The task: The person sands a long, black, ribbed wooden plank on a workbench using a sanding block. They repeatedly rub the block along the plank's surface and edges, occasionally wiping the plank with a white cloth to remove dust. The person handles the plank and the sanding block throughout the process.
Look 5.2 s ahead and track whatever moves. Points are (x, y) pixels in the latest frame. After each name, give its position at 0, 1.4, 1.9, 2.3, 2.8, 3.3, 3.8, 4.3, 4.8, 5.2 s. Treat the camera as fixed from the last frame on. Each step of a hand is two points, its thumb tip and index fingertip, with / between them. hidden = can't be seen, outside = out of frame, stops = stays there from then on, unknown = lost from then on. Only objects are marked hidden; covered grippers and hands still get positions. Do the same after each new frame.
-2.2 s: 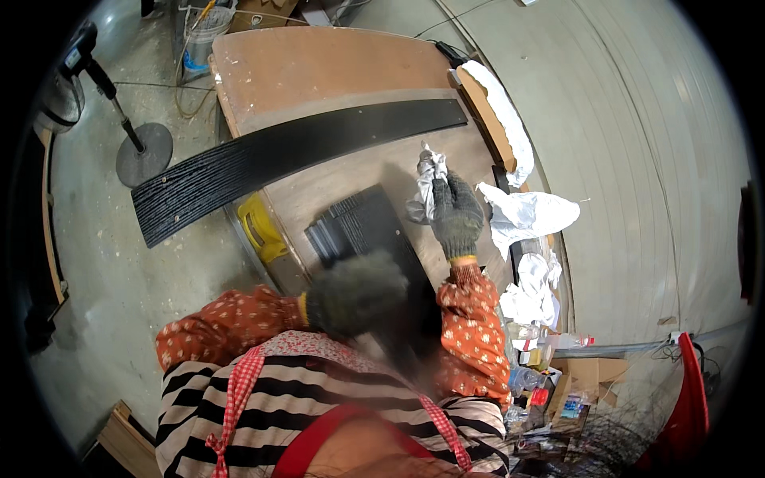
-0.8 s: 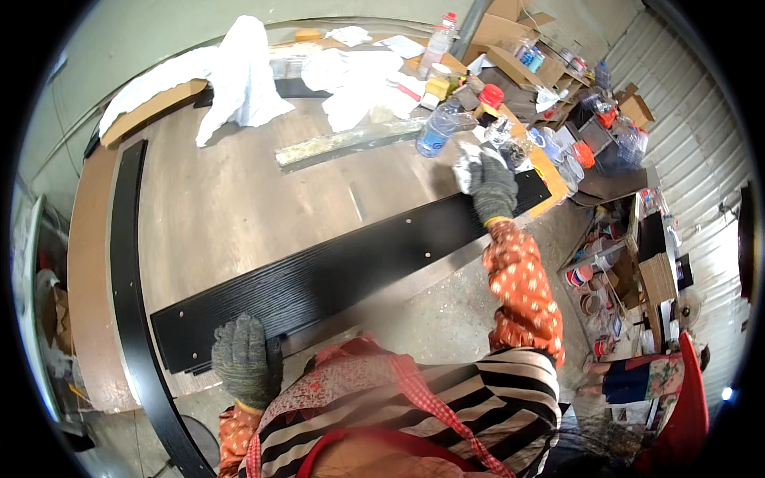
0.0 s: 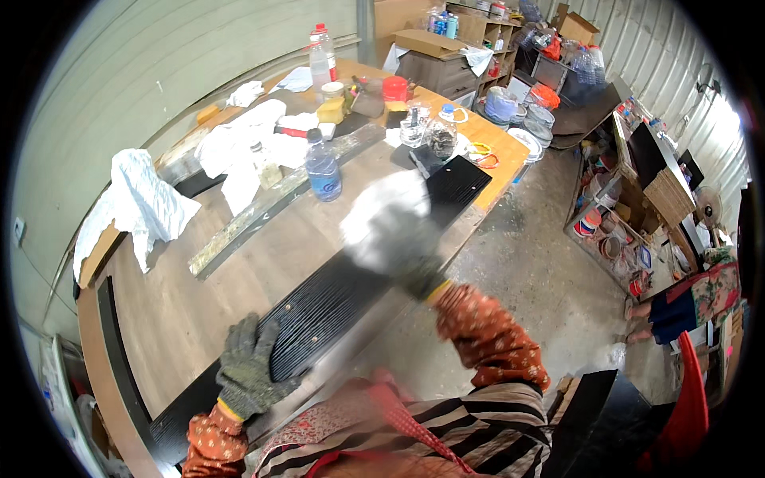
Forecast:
crumpled stained white cloth: (382, 217) (463, 154) (319, 249) (444, 157) (416, 185) (289, 308) (181, 402) (205, 383) (244, 340) (196, 388)
long black ribbed plank: (341, 293) (318, 259) (325, 299) (342, 284) (311, 318) (256, 368) (256, 368) (239, 390) (225, 402) (224, 404)
left hand: (297, 382)/(267, 325) (239, 332)/(234, 330) (292, 362)/(258, 307) (316, 370)/(283, 311) (314, 365)/(284, 306) (307, 362)/(279, 329) (202, 414)/(165, 411) (227, 418)/(182, 398) (221, 431)/(193, 424) (227, 422)/(202, 420)
right hand: (380, 238)/(381, 220) (473, 168)/(484, 159) (336, 273)/(318, 244) (446, 160)/(449, 153) (391, 211)/(390, 190) (323, 277)/(310, 243) (316, 327)/(285, 289) (280, 389)/(222, 335) (241, 363)/(213, 349) (183, 407)/(170, 398)

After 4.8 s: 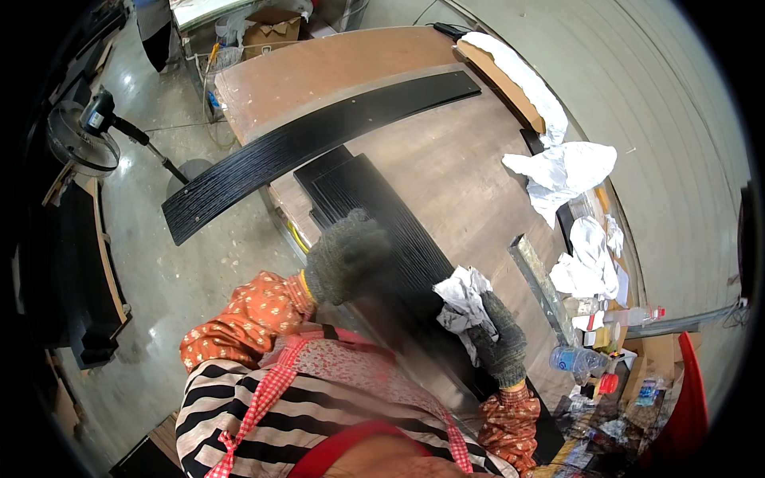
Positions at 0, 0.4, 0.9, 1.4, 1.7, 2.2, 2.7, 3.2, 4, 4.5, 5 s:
crumpled stained white cloth: (464, 305) (404, 226) (395, 207) (418, 156) (334, 180) (330, 173) (462, 233) (477, 235) stops
long black ribbed plank: (418, 293) (418, 295) (414, 285) (404, 280) (404, 293) (394, 294) (419, 283) (469, 356) (459, 370) (426, 358) (307, 178)
left hand: (378, 276)/(391, 246) (387, 284)/(394, 257) (393, 276)/(394, 256) (396, 281)/(398, 258) (392, 284)/(396, 267) (393, 278)/(397, 258) (385, 284)/(397, 257) (398, 328)/(451, 292) (369, 356)/(418, 328) (312, 362)/(355, 326) (193, 254)/(211, 210)
right hand: (468, 327)/(481, 296) (412, 234)/(415, 210) (393, 216)/(399, 194) (414, 156)/(417, 140) (326, 191)/(332, 163) (330, 182)/(335, 157) (463, 254)/(497, 227) (418, 354)/(459, 313) (485, 404)/(500, 397) (489, 372)/(499, 359) (333, 155)/(350, 137)

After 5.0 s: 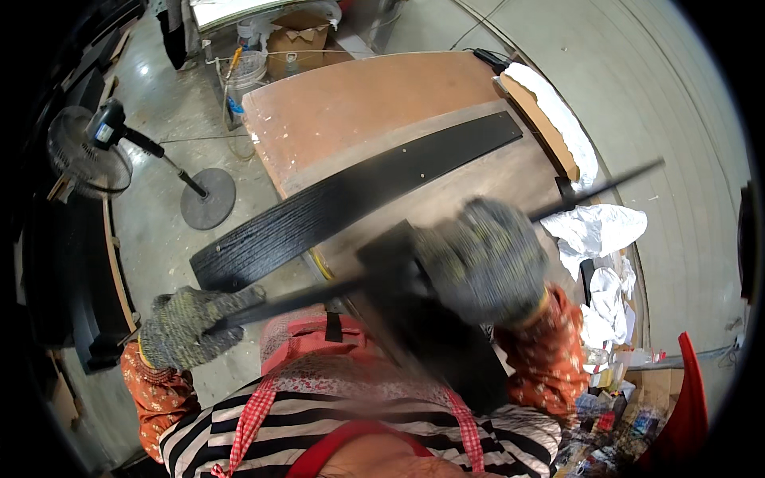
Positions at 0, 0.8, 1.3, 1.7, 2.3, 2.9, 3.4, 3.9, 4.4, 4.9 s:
long black ribbed plank: (377, 278) (362, 179) (370, 163) (369, 174) (397, 170) (408, 168) (417, 160) (373, 171) stops
long black ribbed plank: (436, 335) (436, 335) (436, 335) (436, 335) (436, 335) (436, 335) (436, 335) (467, 387) (479, 404) (490, 414)
left hand: (239, 340)/(256, 293) (267, 209)/(283, 190) (262, 190)/(285, 172) (270, 198)/(283, 178) (319, 249)/(329, 180) (345, 238)/(350, 172) (357, 205)/(366, 154) (385, 257)/(406, 222) (398, 235)/(408, 203) (417, 355)/(483, 333)
right hand: (415, 268)/(435, 249) (388, 139)/(405, 130) (376, 220)/(364, 208) (408, 215)/(405, 208) (412, 182)/(423, 190) (417, 181)/(431, 183) (425, 214)/(438, 201) (459, 415)/(500, 369) (475, 440)/(511, 396) (503, 445)/(527, 423)

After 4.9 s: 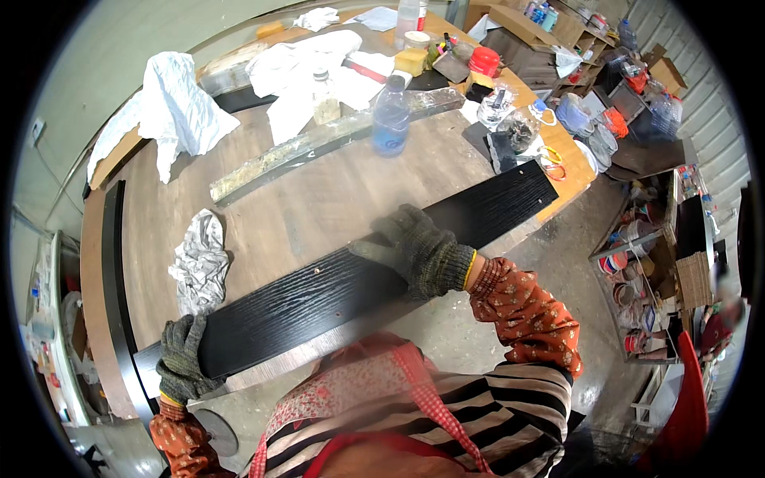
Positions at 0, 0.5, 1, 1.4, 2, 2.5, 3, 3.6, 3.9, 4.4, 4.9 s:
crumpled stained white cloth: (200, 263) (200, 263) (202, 242) (217, 268) (152, 351) (142, 350) (222, 324) (404, 200) (518, 184) (520, 188) (601, 148)
long black ribbed plank: (353, 277) (315, 304) (305, 306) (364, 272) stops
left hand: (223, 376)/(200, 316) (223, 368)/(197, 304) (214, 273)/(209, 244) (231, 306)/(216, 268) (176, 364)/(150, 348) (159, 372)/(134, 363) (189, 335)/(160, 311) (303, 343)/(273, 286) (349, 332)/(320, 260) (406, 304)/(407, 224) (413, 297)/(412, 231)
right hand: (392, 281)/(361, 244) (381, 319)/(339, 250) (255, 349)/(229, 308) (253, 353)/(225, 317) (262, 358)/(221, 302) (257, 356)/(212, 313) (228, 354)/(201, 322) (411, 240)/(416, 211) (522, 200)/(535, 182) (513, 205)/(524, 183) (602, 157)/(613, 150)

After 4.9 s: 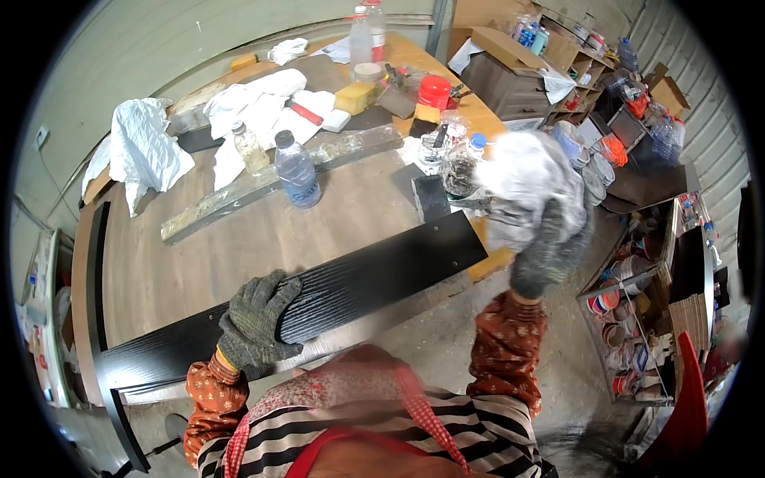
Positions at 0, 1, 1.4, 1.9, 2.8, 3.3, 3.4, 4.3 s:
crumpled stained white cloth: (528, 191) (238, 247) stops
long black ribbed plank: (320, 296) (320, 296) (320, 296) (345, 315) (362, 317) (346, 308) (338, 308) (324, 310)
dark sanding block: (432, 197) (426, 170) (445, 183) (464, 213) (480, 213) (476, 209) (480, 218) (470, 219)
left hand: (300, 347)/(295, 285) (305, 350)/(299, 284) (303, 347)/(301, 282) (324, 341)/(326, 273) (329, 340)/(314, 267) (326, 337)/(311, 269) (322, 338)/(308, 270) (314, 339)/(304, 278)
right hand: (539, 201)/(560, 190) (439, 171)/(427, 157) (467, 180)/(451, 161) (453, 233)/(472, 190) (463, 215)/(484, 185) (467, 211)/(488, 183) (470, 224)/(490, 199) (469, 230)/(491, 196)

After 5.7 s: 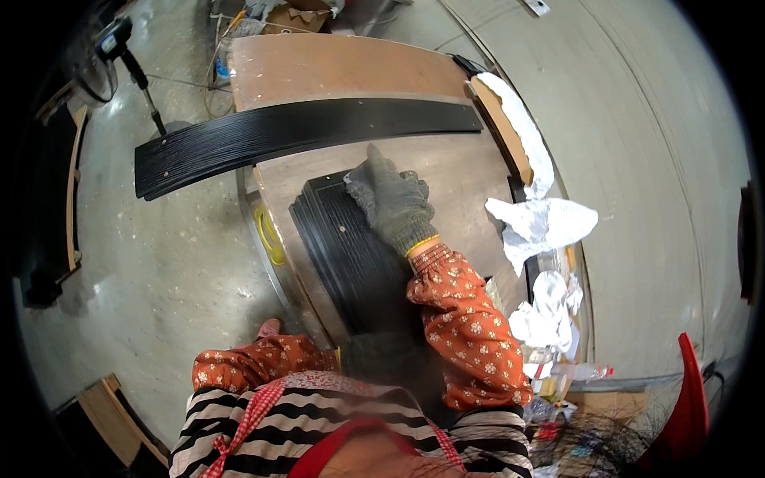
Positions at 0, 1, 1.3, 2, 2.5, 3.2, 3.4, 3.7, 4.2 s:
long black ribbed plank: (394, 317) (392, 310) (396, 306) (393, 298) (406, 301) (399, 301) (387, 295) (384, 296) (373, 288)
dark sanding block: (360, 182) (325, 196) (415, 185) (442, 226) (317, 208) (445, 229) (430, 304) (293, 274) (295, 246)
left hand: (402, 366)/(415, 350) (411, 377)/(422, 354) (412, 373)/(423, 355) (398, 344)/(427, 304) (404, 355)/(439, 323) (385, 338)/(411, 327) (384, 242)/(383, 238) (374, 221)/(387, 220) (374, 215)/(386, 216)
right hand: (351, 192)/(376, 154) (327, 197)/(352, 155) (398, 183)/(422, 155) (425, 218)/(462, 196) (309, 216)/(338, 187) (428, 235)/(473, 211) (409, 301)/(466, 291) (282, 286)/(297, 260) (297, 274)/(287, 231)

